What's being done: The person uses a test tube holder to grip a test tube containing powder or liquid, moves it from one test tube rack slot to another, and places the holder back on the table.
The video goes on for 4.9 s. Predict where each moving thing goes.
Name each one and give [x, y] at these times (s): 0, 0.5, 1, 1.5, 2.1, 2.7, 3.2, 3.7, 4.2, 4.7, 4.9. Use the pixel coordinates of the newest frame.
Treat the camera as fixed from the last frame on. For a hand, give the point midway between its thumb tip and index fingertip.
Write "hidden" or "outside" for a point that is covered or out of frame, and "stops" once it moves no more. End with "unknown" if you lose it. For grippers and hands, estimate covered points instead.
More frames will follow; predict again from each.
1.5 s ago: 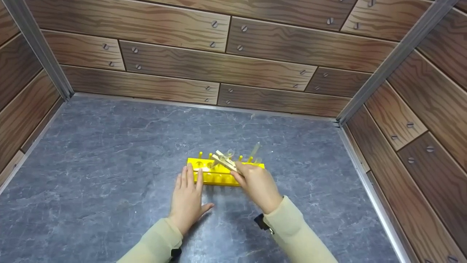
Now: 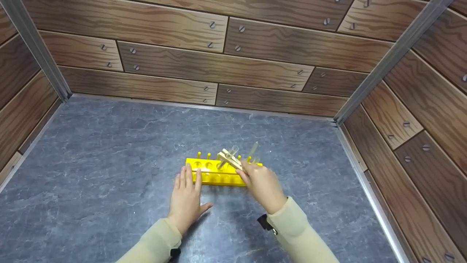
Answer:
wooden test tube holder clamp: [232, 160] [231, 161] [229, 162] [228, 162] [226, 163] [226, 165] stops
glass test tube with dark powder: [228, 158] [226, 159] [225, 159] [224, 160] [223, 160] [223, 162] [222, 162] stops
right hand: [245, 171] [243, 172] [241, 173] [241, 175] [240, 177] stops

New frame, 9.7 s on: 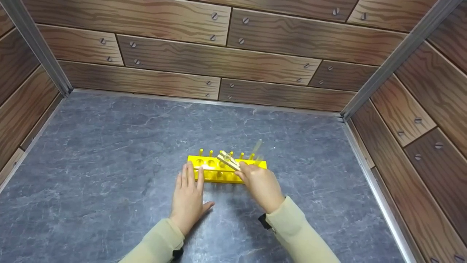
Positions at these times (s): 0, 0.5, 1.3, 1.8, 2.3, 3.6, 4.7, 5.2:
wooden test tube holder clamp: [230, 161] [231, 161] [231, 159] [231, 158] [232, 157] [233, 155] [236, 156] [239, 156]

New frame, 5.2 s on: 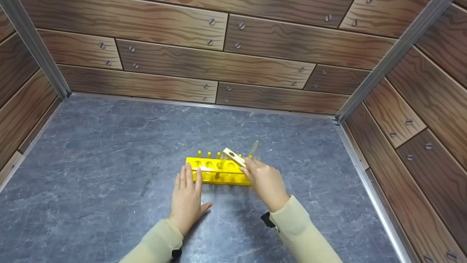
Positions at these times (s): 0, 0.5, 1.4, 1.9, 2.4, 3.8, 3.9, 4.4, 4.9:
wooden test tube holder clamp: [236, 157] [238, 158] [242, 158] [244, 159] [249, 160] [258, 159] stops
right hand: [249, 168] [250, 168] [254, 169] [256, 169] [260, 169] [270, 171] stops

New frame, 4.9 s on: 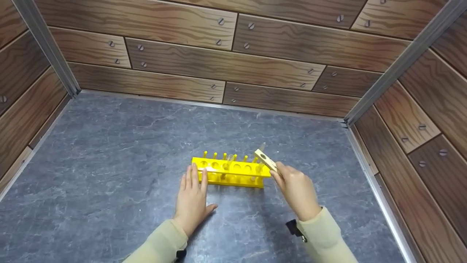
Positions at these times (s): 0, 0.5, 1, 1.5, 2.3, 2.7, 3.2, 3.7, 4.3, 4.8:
wooden test tube holder clamp: [267, 161] [269, 161] [272, 161] [275, 162] [281, 162] [281, 162] [282, 164] [284, 166] [285, 168] [287, 170]
right hand: [278, 173] [280, 174] [282, 174] [285, 175] [290, 175] [291, 175] [291, 178] [293, 179] [294, 181] [296, 184]

